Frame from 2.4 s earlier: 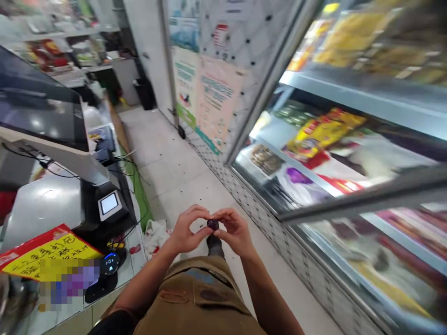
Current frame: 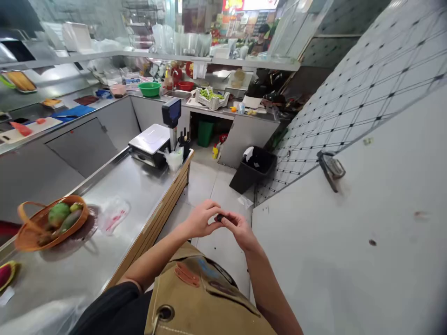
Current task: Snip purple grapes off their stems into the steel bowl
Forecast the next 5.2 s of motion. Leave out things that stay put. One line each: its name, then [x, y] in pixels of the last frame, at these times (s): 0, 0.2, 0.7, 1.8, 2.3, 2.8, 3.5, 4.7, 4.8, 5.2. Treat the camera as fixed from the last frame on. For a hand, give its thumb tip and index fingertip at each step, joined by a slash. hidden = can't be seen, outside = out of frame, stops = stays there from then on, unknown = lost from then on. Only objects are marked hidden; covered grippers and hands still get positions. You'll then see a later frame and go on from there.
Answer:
single dark grape: [219, 218] [230, 181] [274, 140] hidden hidden hidden hidden hidden hidden hidden
yellow and teal scissors: hidden hidden hidden hidden [251, 96] [245, 100] [250, 98] [271, 133] [277, 157] [226, 261]
left hand: [225, 223]/[225, 215] [234, 186]/[236, 182] [204, 177]/[200, 174] [197, 184]/[196, 188] [243, 130]/[240, 131] [239, 109]/[239, 109] [241, 109]/[240, 111] [233, 161]/[229, 163] [234, 184]/[232, 181] [212, 249]/[206, 238]
right hand: [222, 217]/[216, 216] [233, 179]/[228, 182] [272, 138]/[274, 138] [220, 169]/[220, 172] [273, 140]/[273, 141] [278, 137]/[277, 138] [274, 130]/[272, 133] [232, 152]/[230, 163] [232, 177]/[231, 186] [209, 252]/[205, 251]

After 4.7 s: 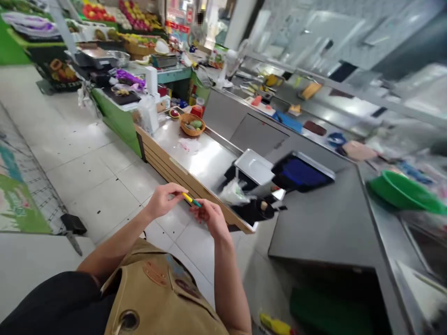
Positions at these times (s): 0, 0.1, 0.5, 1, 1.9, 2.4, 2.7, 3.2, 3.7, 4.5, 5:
yellow and teal scissors: [191, 200] [146, 171] [115, 115] [125, 72] [114, 58] [131, 58] [134, 57] [135, 55] [123, 36] [114, 40] [123, 44]
bunch of purple grapes: hidden hidden [135, 77] [135, 77] [135, 77] [135, 77] [141, 73] [138, 65] [117, 34] [118, 72] [127, 75]
purple and pink plastic wrapper: [129, 78] [129, 78] [129, 78] [129, 78] [129, 78] [129, 78] [129, 78] [129, 78] [129, 78] [142, 72] [148, 89]
left hand: [190, 193]/[191, 192] [164, 182]/[168, 182] [133, 156]/[140, 152] [117, 109]/[122, 110] [124, 77]/[126, 79] [133, 80]/[133, 83] [138, 73]/[137, 77] [139, 61]/[137, 65] [116, 33]/[114, 36] [131, 67]/[135, 66] [134, 81]/[135, 82]
right hand: [204, 198]/[196, 203] [171, 183]/[167, 192] [133, 157]/[136, 158] [132, 101]/[136, 109] [124, 86]/[127, 91] [137, 83]/[140, 88] [139, 82]/[141, 87] [139, 81]/[142, 86] [129, 59]/[134, 62] [126, 72]/[122, 75] [135, 74]/[130, 78]

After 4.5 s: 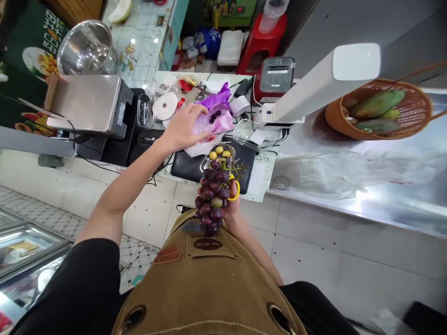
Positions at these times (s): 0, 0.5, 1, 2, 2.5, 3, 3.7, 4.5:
yellow and teal scissors: [234, 188] [256, 176] [254, 169] [131, 213] [62, 197] [26, 152] [13, 76] [51, 62]
bunch of purple grapes: [214, 194] [235, 182] [234, 179] [125, 225] [60, 208] [25, 162] [14, 85] [52, 63]
purple and pink plastic wrapper: [214, 113] [208, 119] [205, 115] [111, 195] [60, 206] [17, 166] [32, 102] [90, 110]
left hand: [212, 137]/[206, 121] [192, 135]/[192, 136] [187, 133]/[188, 133] [88, 248]/[93, 246] [43, 251]/[42, 248] [1, 196]/outside [20, 111]/[23, 112] [80, 104]/[82, 106]
right hand: [231, 177]/[211, 179] [254, 165]/[232, 170] [252, 160]/[230, 165] [120, 206]/[122, 212] [53, 194]/[60, 201] [21, 147]/[24, 157] [10, 72]/[16, 77] [50, 56]/[51, 62]

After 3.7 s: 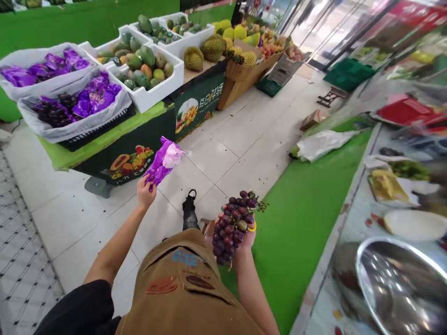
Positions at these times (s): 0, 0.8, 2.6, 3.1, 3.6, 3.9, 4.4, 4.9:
yellow and teal scissors: [252, 226] [214, 132] outside outside outside outside outside outside
bunch of purple grapes: [234, 226] [214, 134] [409, 246] outside [437, 300] [418, 306] [405, 309] [403, 311]
purple and pink plastic wrapper: [164, 160] [180, 154] hidden hidden hidden hidden hidden hidden
left hand: [154, 183]/[155, 185] [178, 153]/[178, 154] [446, 245]/[414, 256] outside outside outside/[424, 321] [435, 331]/[410, 325] [428, 331]/[408, 324]
right hand: [248, 212]/[235, 205] [220, 129]/[212, 130] outside outside outside outside/[440, 328] outside outside

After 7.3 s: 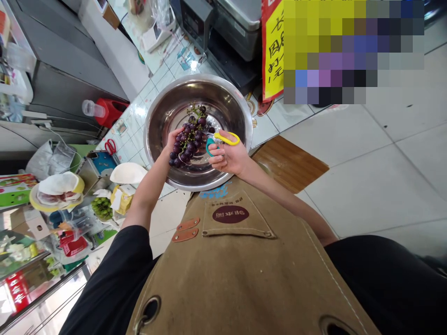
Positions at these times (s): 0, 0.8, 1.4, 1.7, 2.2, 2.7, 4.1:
yellow and teal scissors: [217, 139] [224, 148] [207, 142] [213, 141] [212, 140] [209, 138] [216, 150]
bunch of purple grapes: [190, 139] [191, 144] [194, 154] [196, 152] [196, 152] [196, 150] [194, 154]
left hand: [185, 126]/[197, 130] [186, 132]/[197, 137] [196, 149]/[199, 133] [195, 149]/[198, 132] [196, 148]/[198, 131] [197, 149]/[198, 130] [195, 155]/[200, 136]
right hand: [217, 129]/[218, 145] [227, 138]/[224, 163] [210, 131]/[207, 149] [216, 132]/[214, 147] [218, 130]/[219, 142] [214, 131]/[213, 141] [205, 153]/[226, 163]

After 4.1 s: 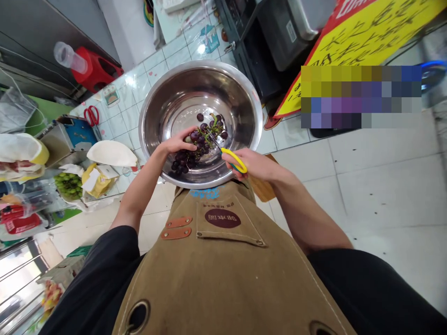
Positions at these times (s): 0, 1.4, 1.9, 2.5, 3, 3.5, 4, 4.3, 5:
yellow and teal scissors: [225, 154] [223, 151] [227, 156] [236, 157] [226, 155] [215, 159] [210, 150] [215, 147] [214, 157]
bunch of purple grapes: [194, 149] [195, 154] [193, 154] [189, 147] [177, 141] [172, 146] [169, 143] stops
left hand: [196, 150]/[203, 131] [197, 154]/[209, 133] [196, 152]/[209, 135] [182, 142]/[205, 128] [167, 130]/[193, 127] [159, 130]/[187, 131] [161, 127]/[186, 132] [164, 134]/[186, 139] [163, 134]/[187, 133]
right hand: [214, 154]/[230, 169] [214, 157]/[240, 164] [219, 158]/[238, 170] [245, 144]/[241, 173] [234, 145]/[225, 172] [221, 149]/[214, 176] [210, 134]/[211, 157] [216, 132]/[216, 158] [213, 153]/[211, 174]

